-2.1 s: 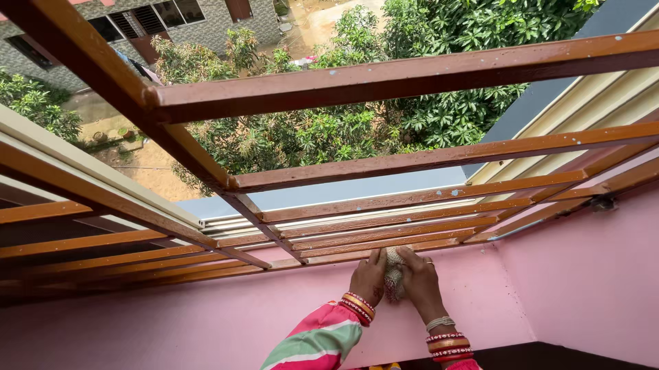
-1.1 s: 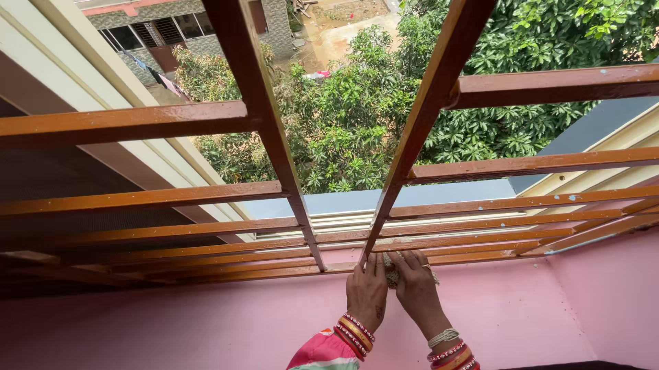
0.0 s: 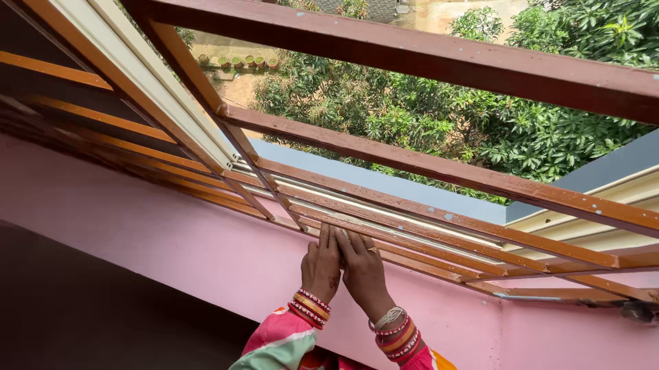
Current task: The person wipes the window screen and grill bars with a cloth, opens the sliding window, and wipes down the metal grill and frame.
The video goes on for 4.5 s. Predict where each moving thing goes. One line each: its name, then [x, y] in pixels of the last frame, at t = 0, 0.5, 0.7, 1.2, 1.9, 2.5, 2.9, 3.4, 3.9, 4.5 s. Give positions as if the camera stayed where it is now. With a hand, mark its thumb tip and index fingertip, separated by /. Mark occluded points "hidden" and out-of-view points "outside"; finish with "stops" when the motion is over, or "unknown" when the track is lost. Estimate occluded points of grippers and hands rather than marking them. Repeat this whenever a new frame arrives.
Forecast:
beige woven cleaning cloth: [342, 247] [436, 259] [376, 249] [348, 250] [312, 243] [455, 261] [356, 232] [494, 250] [475, 254] [332, 230]
left hand: [333, 256]/[333, 229] [424, 278]/[429, 246] [358, 269]/[365, 231] [331, 263]/[333, 229] [299, 262]/[297, 234] [439, 281]/[447, 246] [349, 238]/[352, 214] [478, 269]/[481, 255] [457, 262]/[467, 239] [323, 234]/[326, 212]
right hand: [345, 254]/[339, 229] [439, 267]/[444, 249] [386, 258]/[387, 237] [359, 263]/[348, 237] [323, 267]/[320, 251] [467, 275]/[467, 252] [361, 244]/[362, 218] [493, 272]/[498, 250] [479, 275]/[485, 249] [334, 240]/[332, 218]

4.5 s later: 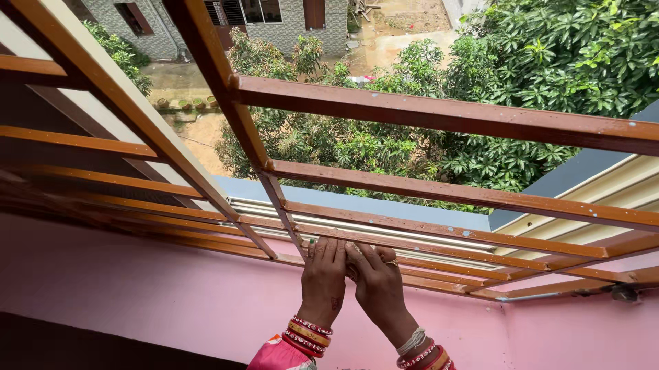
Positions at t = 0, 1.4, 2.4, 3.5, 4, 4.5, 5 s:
beige woven cleaning cloth: [350, 257] [359, 247] [523, 255] [518, 267] [357, 231] [460, 231] [484, 237]
left hand: [341, 262]/[341, 240] [351, 264]/[348, 234] [505, 270]/[505, 240] [491, 279]/[496, 253] [324, 268]/[331, 237] [440, 249]/[440, 214] [454, 260]/[462, 227]
right hand: [354, 266]/[351, 245] [362, 263]/[356, 236] [514, 267]/[522, 242] [509, 283]/[515, 266] [367, 267]/[357, 255] [455, 253]/[456, 227] [470, 264]/[480, 243]

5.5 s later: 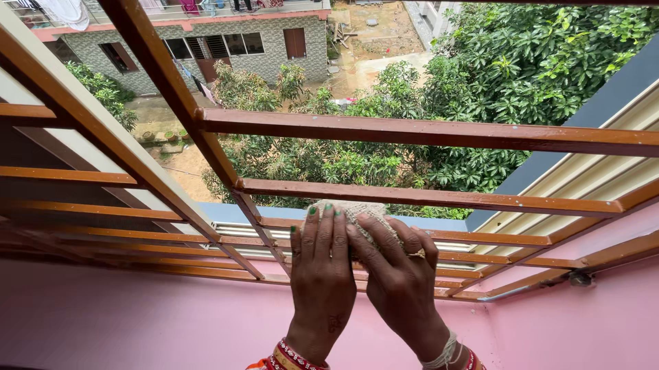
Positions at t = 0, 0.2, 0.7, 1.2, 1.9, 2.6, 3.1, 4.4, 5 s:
beige woven cleaning cloth: [360, 221] [481, 228] [398, 235] [352, 225] [451, 252] [349, 205] [476, 210] [560, 218] [451, 161]
left hand: [343, 247]/[338, 213] [469, 261]/[467, 223] [369, 264]/[371, 228] [337, 248]/[326, 217] [437, 284]/[444, 256] [347, 235]/[330, 201] [451, 243]/[457, 204] [530, 245]/[548, 210] [406, 190]/[413, 153]
right hand: [369, 254]/[354, 227] [491, 253]/[485, 233] [400, 268]/[394, 241] [361, 253]/[346, 229] [468, 273]/[465, 258] [345, 237]/[342, 208] [475, 235]/[476, 214] [562, 251]/[569, 236] [418, 187]/[430, 152]

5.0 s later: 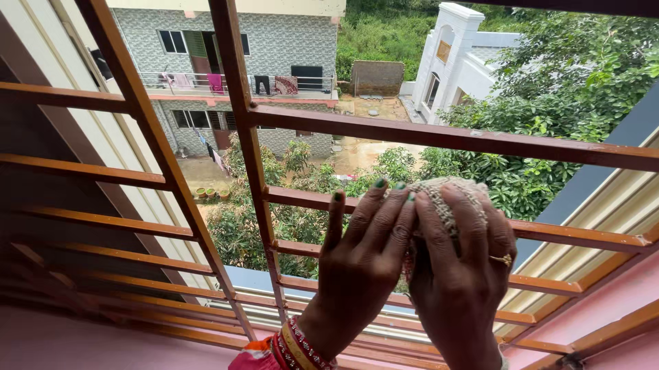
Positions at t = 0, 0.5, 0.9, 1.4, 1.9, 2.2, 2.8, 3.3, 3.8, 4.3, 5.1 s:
beige woven cleaning cloth: [438, 208] [378, 211] [591, 214] [384, 192] [535, 230] [598, 267] [540, 295] [534, 304] [501, 329] [493, 339] [457, 360]
left hand: [404, 230]/[409, 201] [362, 234]/[360, 201] [578, 260]/[587, 216] [350, 231]/[357, 195] [487, 290]/[500, 250] [510, 284]/[513, 248] [527, 263]/[511, 250] [535, 254]/[519, 241] [536, 247]/[516, 241] [541, 248]/[522, 238] [549, 250]/[529, 240]
right hand: [413, 227]/[421, 200] [375, 242]/[375, 206] [582, 244]/[598, 223] [376, 231]/[372, 197] [536, 255]/[535, 242] [563, 280]/[612, 271] [490, 294]/[510, 283] [495, 302]/[535, 296] [478, 328]/[511, 325] [475, 332]/[517, 328] [455, 363]/[475, 349]

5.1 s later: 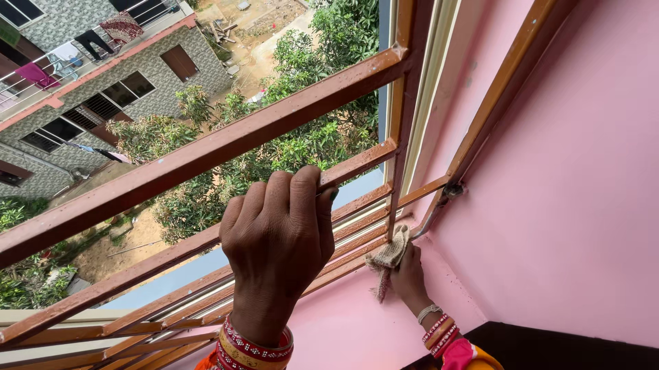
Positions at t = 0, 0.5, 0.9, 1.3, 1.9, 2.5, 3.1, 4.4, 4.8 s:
beige woven cleaning cloth: [389, 257] [391, 261] [377, 265] [388, 255] [384, 251] [394, 218] [395, 181] [69, 357] outside
left hand: [331, 181]/[310, 178] [330, 179]/[311, 177] [331, 178]/[310, 178] [332, 180]/[309, 182] [317, 195]/[294, 195] [313, 205]/[292, 200] [311, 219]/[293, 223] [109, 366]/[106, 330] [103, 365]/[147, 330]
right hand: [389, 260]/[400, 238] [393, 262]/[411, 239] [374, 267]/[391, 246] [382, 254]/[405, 235] [386, 250]/[400, 231] [392, 232]/[415, 213] [411, 190]/[427, 160] outside outside

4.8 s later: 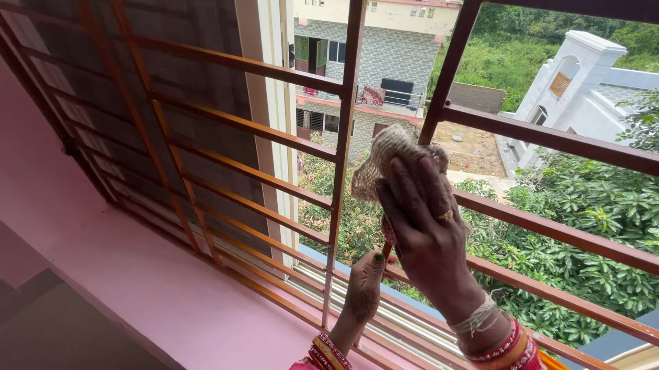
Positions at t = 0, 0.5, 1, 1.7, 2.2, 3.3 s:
beige woven cleaning cloth: [396, 168] [390, 185] [410, 239] [382, 297] [398, 308] outside
left hand: [377, 256]/[396, 263] [368, 251]/[392, 257] [342, 242]/[373, 251] [347, 271]/[351, 250] [381, 281]/[378, 258] [423, 324]/[394, 281]
right hand: [390, 212]/[379, 185] [376, 220]/[371, 195] [383, 264]/[371, 244] [383, 320]/[368, 297] [367, 326]/[364, 315] outside/[427, 357]

